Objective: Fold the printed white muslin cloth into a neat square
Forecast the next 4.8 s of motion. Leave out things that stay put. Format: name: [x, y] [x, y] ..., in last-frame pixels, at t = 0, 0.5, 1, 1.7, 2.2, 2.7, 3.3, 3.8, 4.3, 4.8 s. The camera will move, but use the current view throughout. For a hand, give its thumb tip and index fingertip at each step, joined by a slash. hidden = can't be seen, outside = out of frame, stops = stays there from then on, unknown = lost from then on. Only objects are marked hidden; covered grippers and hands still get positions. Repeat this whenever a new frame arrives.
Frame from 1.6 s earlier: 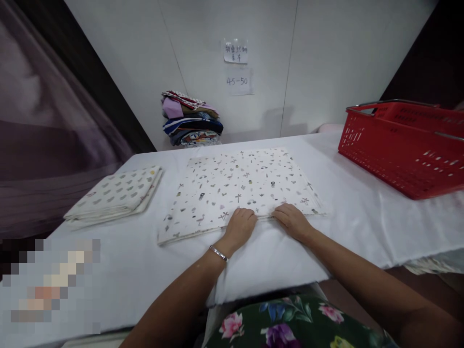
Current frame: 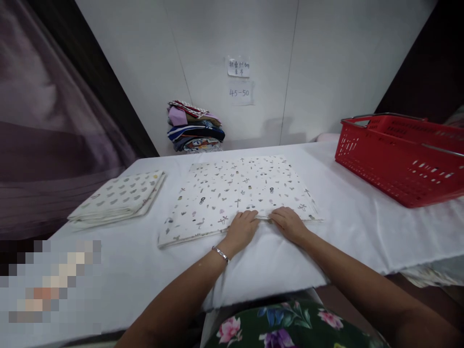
left hand: [255, 224]/[257, 225] [257, 222]/[260, 224] [260, 224]/[262, 226] [233, 229]/[238, 231] [232, 231]/[238, 231] [231, 232]/[235, 228] [201, 236]/[207, 237] [198, 240]/[206, 238] [192, 240]/[197, 236] [168, 250]/[173, 248]
right hand: [273, 219]/[268, 218] [273, 222]/[267, 221] [274, 221]/[268, 220] [275, 222]/[269, 221] [268, 223]/[259, 220] [243, 226]/[238, 225] [244, 225]/[239, 224] [236, 228]/[229, 224] [229, 229]/[221, 228] [231, 230]/[221, 229]

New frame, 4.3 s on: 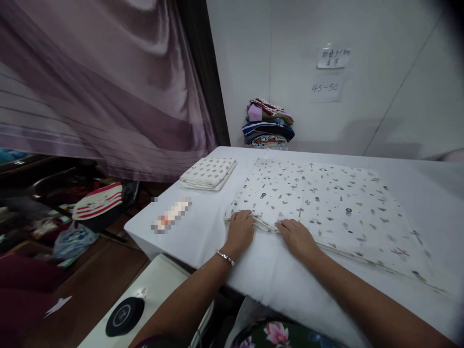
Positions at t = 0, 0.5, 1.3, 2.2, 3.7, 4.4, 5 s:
white muslin cloth with small cactus and flamingo prints: [313, 195] [314, 195] [313, 194] [313, 194] [297, 189] stops
left hand: [250, 224]/[255, 223] [231, 223]/[235, 224] [225, 223]/[231, 218] [223, 225]/[227, 223] [327, 251]/[334, 242] stops
right hand: [285, 231]/[276, 225] [287, 232]/[276, 226] [278, 229]/[268, 222] [276, 231]/[268, 229] [452, 277]/[446, 283] [433, 263]/[453, 277] [425, 268]/[444, 283]

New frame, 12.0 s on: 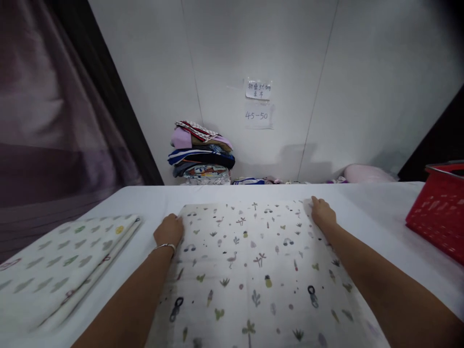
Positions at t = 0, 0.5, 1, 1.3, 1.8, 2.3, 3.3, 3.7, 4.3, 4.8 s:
white muslin cloth with small cactus and flamingo prints: [252, 259] [252, 260] [252, 260] [252, 260] [252, 260] [256, 265] [255, 269] [252, 272] [245, 260] [246, 258]
left hand: [180, 216]/[177, 218] [193, 246]/[185, 234] [176, 289]/[172, 266] [158, 318]/[157, 287] outside outside outside/[105, 341] outside/[112, 329] outside/[121, 323] outside/[142, 338]
right hand: [315, 206]/[311, 198] [303, 232]/[302, 222] [323, 273]/[320, 250] [349, 300]/[343, 273] outside/[373, 323] outside outside outside outside outside

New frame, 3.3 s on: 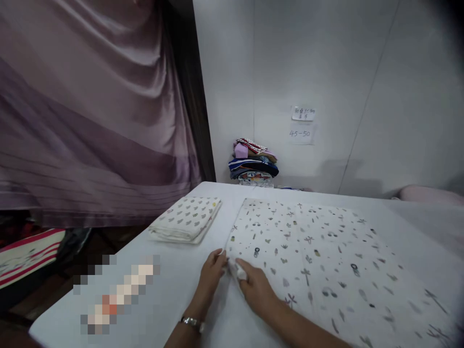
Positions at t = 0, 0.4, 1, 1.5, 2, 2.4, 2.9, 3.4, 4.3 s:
white muslin cloth with small cactus and flamingo prints: [303, 244] [300, 245] [293, 239] [295, 236] [289, 240] stops
left hand: [225, 251]/[223, 250] [227, 260]/[221, 249] [230, 257]/[225, 247] [247, 263]/[241, 254] [361, 335]/[358, 333] [356, 328]/[358, 330] [342, 324]/[356, 335] [357, 332]/[358, 332] [357, 330]/[359, 335]
right hand: [241, 281]/[233, 261] [236, 319]/[228, 305] outside/[336, 321] outside outside/[411, 336] outside/[414, 336] outside outside outside

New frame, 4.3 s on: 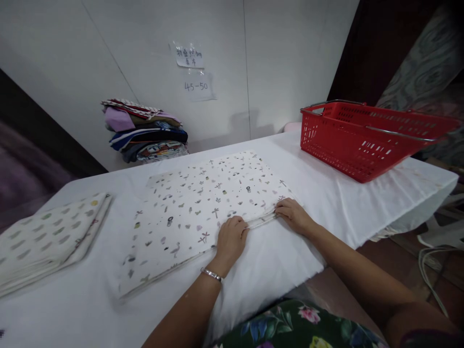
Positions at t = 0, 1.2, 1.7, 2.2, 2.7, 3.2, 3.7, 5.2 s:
left hand: [246, 228]/[248, 230] [245, 225]/[247, 227] [244, 226]/[248, 227] [250, 232]/[252, 229] [245, 226]/[248, 227] [247, 225]/[249, 225] [247, 225]/[248, 225] [245, 220]/[246, 218]
right hand: [277, 213]/[274, 216] [280, 215]/[272, 213] [276, 215]/[271, 214] [280, 215]/[273, 215] [280, 215]/[273, 212] [282, 213]/[275, 211] [282, 210]/[275, 208] [298, 201]/[295, 203]

